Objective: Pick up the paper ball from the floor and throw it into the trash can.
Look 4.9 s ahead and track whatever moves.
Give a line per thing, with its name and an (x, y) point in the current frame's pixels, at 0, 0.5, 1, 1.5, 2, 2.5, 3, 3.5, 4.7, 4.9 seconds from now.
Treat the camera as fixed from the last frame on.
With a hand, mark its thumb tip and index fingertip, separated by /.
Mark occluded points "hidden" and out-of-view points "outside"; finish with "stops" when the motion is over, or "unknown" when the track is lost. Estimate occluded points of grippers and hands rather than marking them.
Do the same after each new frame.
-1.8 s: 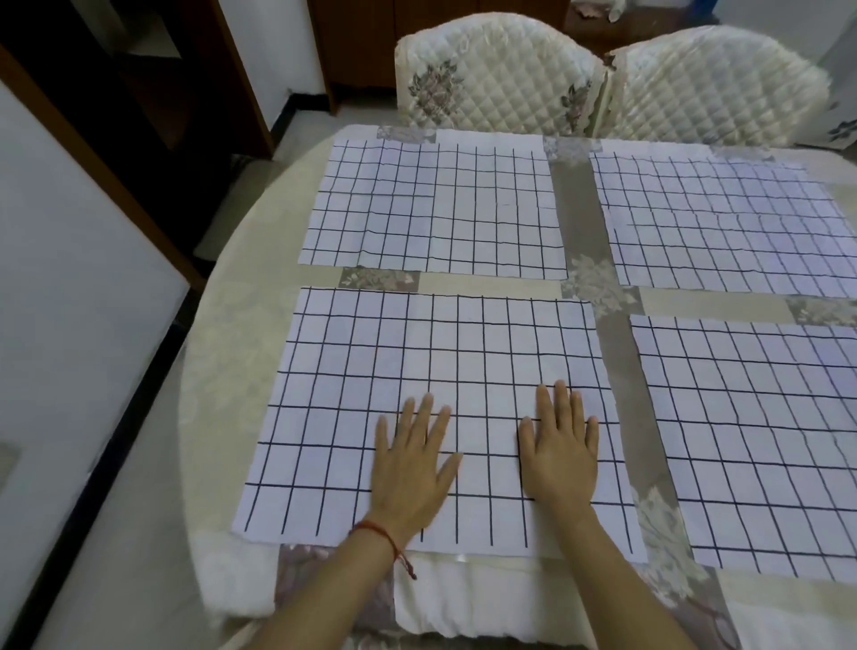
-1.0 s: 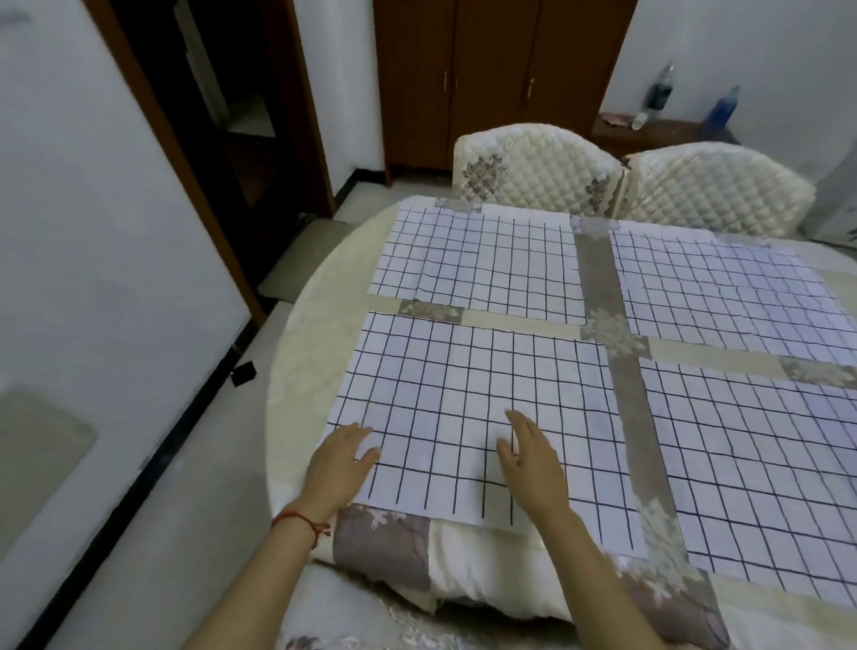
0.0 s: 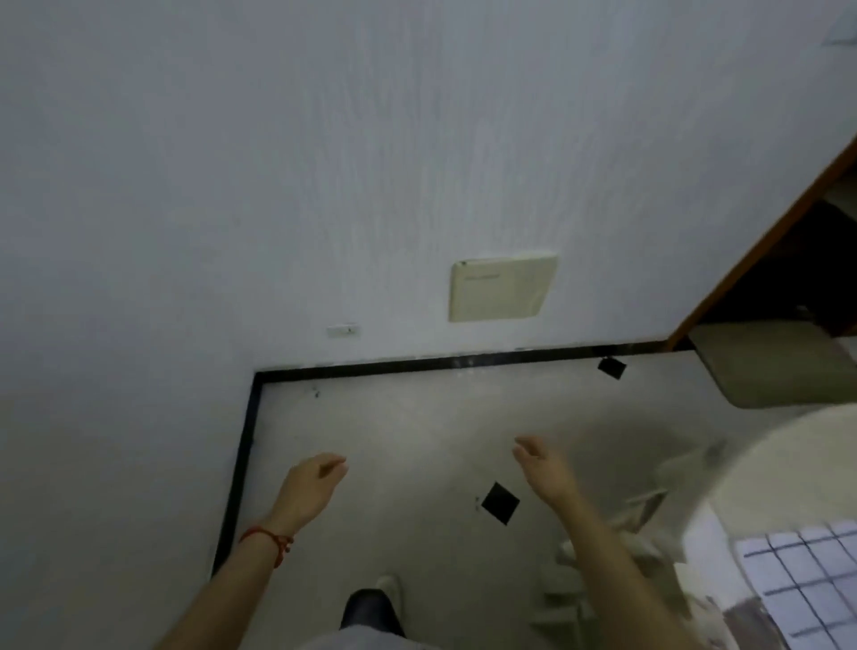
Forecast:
left hand: (345, 465)/(345, 462) (392, 376)/(395, 386) (480, 301)/(478, 307) (595, 259)/(593, 264) (730, 265)/(722, 273) (822, 270)/(827, 266) outside outside outside outside
right hand: (514, 447)/(515, 438) (532, 449)/(534, 453) (602, 366)/(599, 376) (668, 354)/(659, 351) (787, 370)/(775, 365) outside outside outside outside outside

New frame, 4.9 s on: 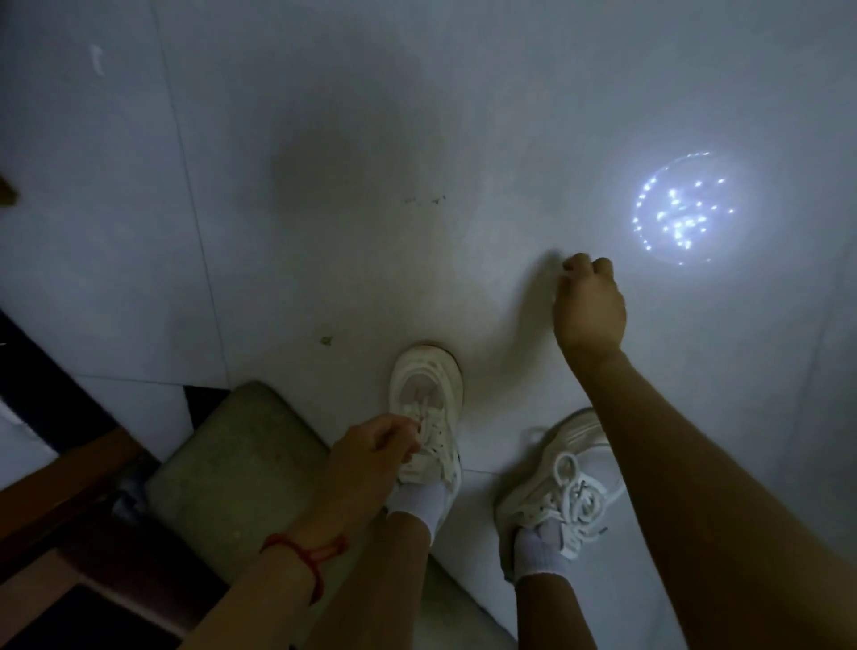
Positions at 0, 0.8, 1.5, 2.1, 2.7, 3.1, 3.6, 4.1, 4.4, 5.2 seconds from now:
small crumpled white paper ball: (564, 272) hidden hidden hidden hidden outside hidden hidden hidden hidden

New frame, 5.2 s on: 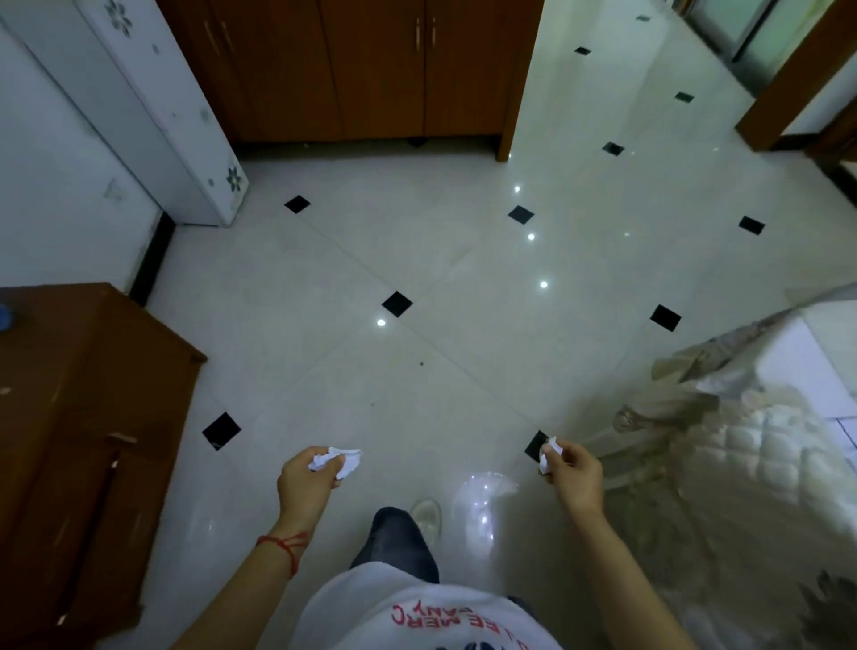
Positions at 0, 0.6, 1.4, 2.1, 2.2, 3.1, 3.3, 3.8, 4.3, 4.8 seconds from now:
small crumpled white paper ball: (549, 453) (603, 322) (667, 153) (837, 147) outside outside outside outside outside outside
crumpled white paper ball: (337, 461) (454, 249) (557, 107) (749, 98) (769, 93) outside outside outside outside outside
left hand: (336, 456)/(345, 457) (455, 249)/(459, 253) (557, 108)/(560, 107) (751, 99)/(749, 100) (774, 94)/(767, 96) outside outside outside outside outside
right hand: (545, 449)/(543, 461) (599, 337)/(593, 343) (661, 177)/(654, 178) (821, 178)/(814, 173) (850, 172)/(844, 166) outside outside outside outside outside

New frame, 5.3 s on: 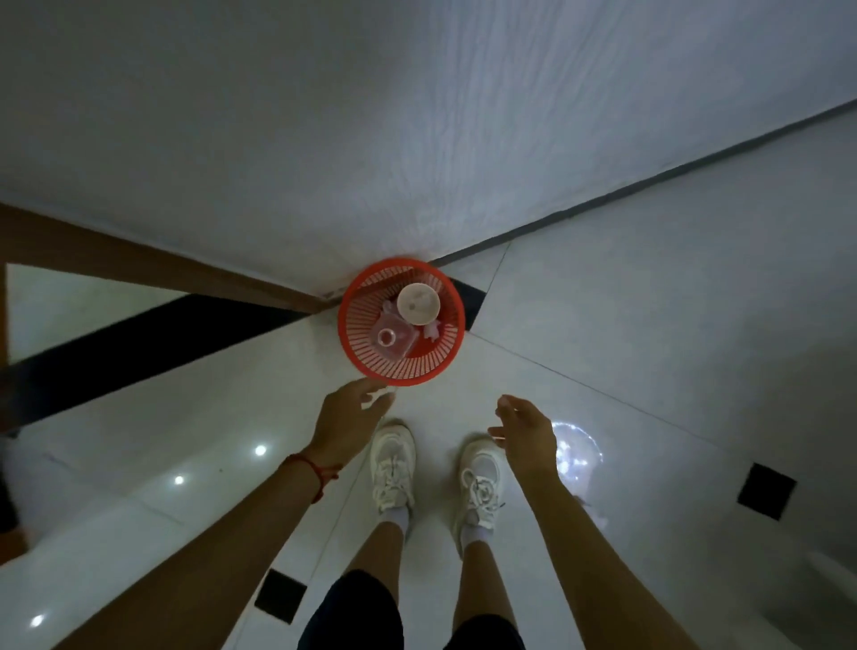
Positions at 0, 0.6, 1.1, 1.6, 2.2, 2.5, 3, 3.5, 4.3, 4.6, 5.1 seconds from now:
flattish crumpled white paper: (586, 522) (586, 522) (586, 522) (580, 516) (653, 568) outside outside outside hidden outside outside
left hand: (392, 391)/(388, 379) (493, 503)/(490, 489) (552, 572)/(551, 566) (502, 495)/(502, 495) (536, 558)/(537, 557) outside outside outside outside outside outside
right hand: (499, 400)/(499, 400) (699, 639)/(691, 621) (661, 614)/(661, 606) (571, 521)/(595, 516) (651, 567)/(642, 564) outside outside outside unknown

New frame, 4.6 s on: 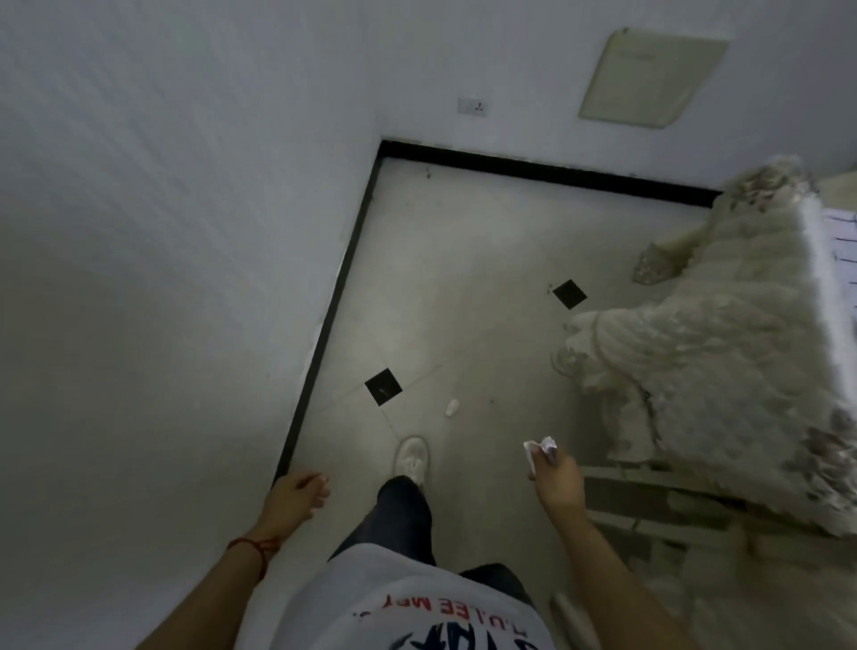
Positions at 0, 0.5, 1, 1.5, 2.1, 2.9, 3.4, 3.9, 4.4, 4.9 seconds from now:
flattish crumpled white paper: (540, 450) (537, 373) (508, 389) (502, 405) (492, 361) (424, 280) (328, 286) (237, 491) outside outside
crumpled white paper ball: (451, 407) (451, 407) (451, 407) (453, 401) (440, 351) (293, 337) (273, 473) outside outside outside
left hand: (324, 477)/(331, 484) (436, 328)/(439, 334) (452, 384)/(445, 386) (453, 400)/(449, 400) (442, 352)/(439, 349) (298, 334)/(290, 332) (275, 460)/(267, 470) outside outside outside
right hand: (528, 443)/(539, 466) (529, 375)/(536, 380) (503, 386)/(502, 390) (497, 401)/(496, 406) (486, 359)/(484, 362) (419, 286)/(426, 286) (322, 292)/(329, 298) (243, 500)/(252, 486) outside outside

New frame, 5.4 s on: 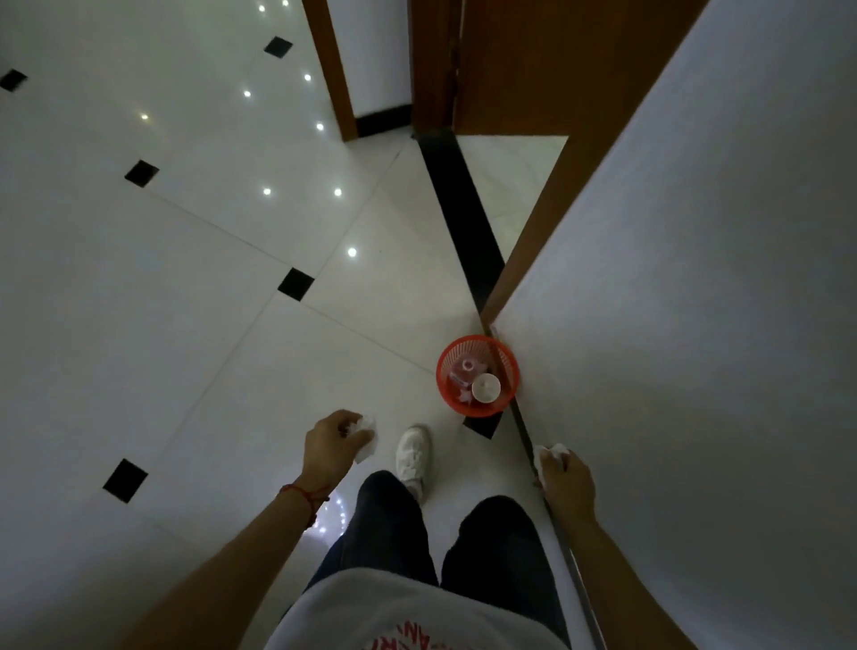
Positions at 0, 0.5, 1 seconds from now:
flattish crumpled white paper: (549, 457) (511, 399) (497, 390)
crumpled white paper ball: (362, 436) (436, 364) (457, 384)
left hand: (368, 432)/(362, 425) (441, 362)/(433, 360) (460, 378)/(451, 376)
right hand: (543, 452)/(538, 455) (504, 395)/(504, 402) (491, 385)/(494, 391)

